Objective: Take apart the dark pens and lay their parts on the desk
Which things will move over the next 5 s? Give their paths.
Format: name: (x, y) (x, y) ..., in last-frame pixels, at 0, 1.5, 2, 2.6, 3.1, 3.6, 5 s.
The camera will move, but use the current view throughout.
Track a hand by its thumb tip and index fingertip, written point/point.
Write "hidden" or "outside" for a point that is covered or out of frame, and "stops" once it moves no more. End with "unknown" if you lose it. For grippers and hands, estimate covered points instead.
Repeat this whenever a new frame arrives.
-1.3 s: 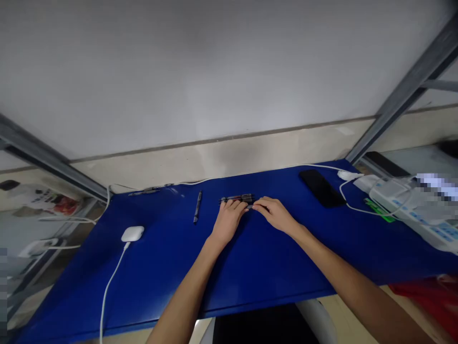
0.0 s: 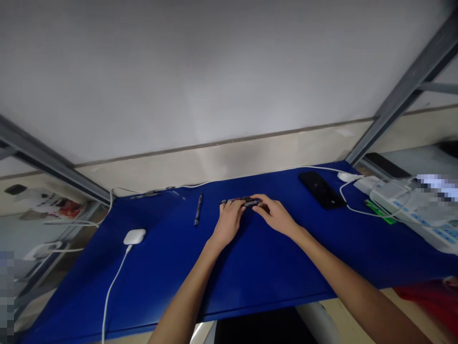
dark gel pen: (250, 204) (264, 208) (264, 210) (263, 210) (263, 210) (264, 210) (255, 207)
left hand: (244, 208)/(249, 204) (246, 203)/(263, 220) (240, 200)/(264, 221) (241, 200)/(264, 220) (247, 204)/(264, 219) (247, 203)/(263, 219) (254, 212)/(258, 216)
right hand: (255, 207)/(251, 199) (279, 187)/(277, 202) (277, 188)/(279, 201) (277, 189)/(278, 201) (278, 190)/(279, 201) (279, 188)/(280, 202) (273, 187)/(268, 194)

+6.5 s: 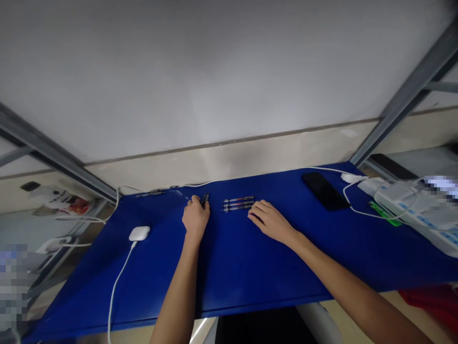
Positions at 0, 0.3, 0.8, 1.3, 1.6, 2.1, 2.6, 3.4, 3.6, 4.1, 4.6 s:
dark gel pen: (238, 208) (238, 208) (245, 215) (249, 211) (249, 212) (248, 211) (250, 210) (251, 208) (252, 206) (256, 203) (269, 196)
left hand: (207, 202)/(200, 201) (208, 202)/(201, 201) (234, 203)/(232, 197) (248, 213)/(247, 209) (249, 214)/(249, 211) (249, 212)/(249, 215) (249, 212)/(248, 213) (250, 211)/(249, 211) (250, 212)/(250, 211) (247, 210)/(247, 211) (239, 207)/(239, 212)
right hand: (251, 216)/(247, 217) (252, 216)/(245, 205) (251, 216)/(250, 216) (254, 211)/(248, 209) (254, 214)/(248, 213) (255, 213)/(250, 214) (255, 209)/(255, 212) (254, 212)/(251, 195) (257, 207)/(252, 193) (258, 206)/(254, 191) (275, 191)/(273, 185)

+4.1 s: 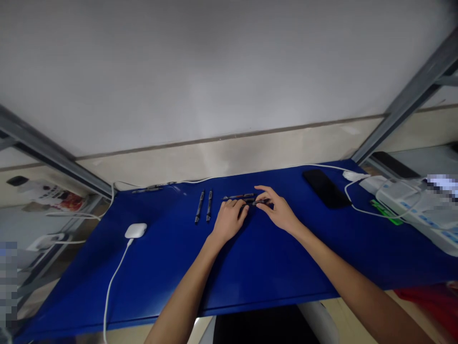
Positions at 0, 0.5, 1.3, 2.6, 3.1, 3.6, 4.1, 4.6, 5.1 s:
dark gel pen: (259, 202) (272, 193) (267, 198) (267, 199) (268, 199) (268, 199) (268, 199) (268, 200) (264, 196)
left hand: (248, 207)/(247, 208) (239, 204)/(239, 210) (245, 204)/(242, 208) (241, 205)/(241, 207) (239, 205)/(239, 207) (241, 205)/(240, 207) (241, 206)/(241, 209) (245, 206)/(244, 209) (244, 203)/(244, 204)
right hand: (258, 203)/(255, 188) (276, 188)/(274, 183) (269, 191)/(262, 201) (263, 199)/(262, 203) (262, 200)/(261, 202) (264, 197)/(264, 206) (265, 197)/(266, 208) (260, 202)/(261, 207) (264, 198)/(259, 198)

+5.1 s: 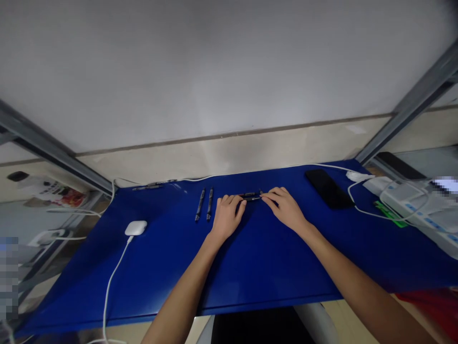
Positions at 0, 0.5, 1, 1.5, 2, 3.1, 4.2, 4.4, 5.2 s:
dark gel pen: (265, 196) (274, 195) (271, 193) (269, 194) (263, 197) (255, 205) stops
left hand: (245, 202)/(245, 204) (242, 201)/(242, 202) (242, 201)/(242, 203) (242, 201)/(241, 202) (243, 202)/(243, 202) (252, 208)/(253, 208) (253, 211)/(252, 209) (253, 209)/(253, 207) (251, 207)/(249, 211)
right hand: (265, 197)/(260, 197) (273, 194)/(275, 195) (272, 193)/(268, 191) (270, 193)/(268, 191) (266, 197)/(263, 194) (259, 206)/(261, 211) (257, 208)/(258, 210) (259, 206)/(260, 213) (258, 206)/(262, 215)

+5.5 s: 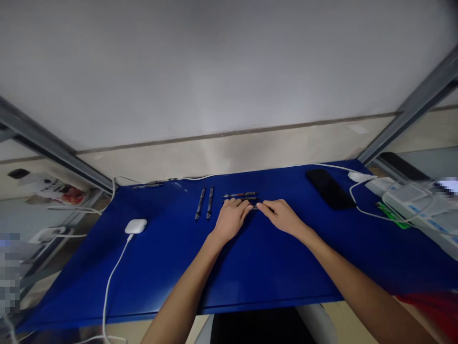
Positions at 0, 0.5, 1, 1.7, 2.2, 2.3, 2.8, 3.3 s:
dark gel pen: (255, 207) (255, 205) (241, 197) (264, 197) (272, 207) (272, 207) (274, 205) (274, 204)
left hand: (252, 207)/(249, 211) (252, 206)/(250, 209) (245, 197)/(245, 195) (253, 203)/(256, 203) (262, 209)/(269, 223) (258, 204)/(270, 221) (246, 197)/(267, 215) (245, 196)/(268, 215)
right hand: (259, 204)/(269, 217) (260, 204)/(267, 215) (258, 208)/(255, 191) (283, 184)/(278, 185) (286, 183)/(285, 201) (286, 185)/(286, 201) (291, 183)/(290, 201) (292, 183)/(289, 200)

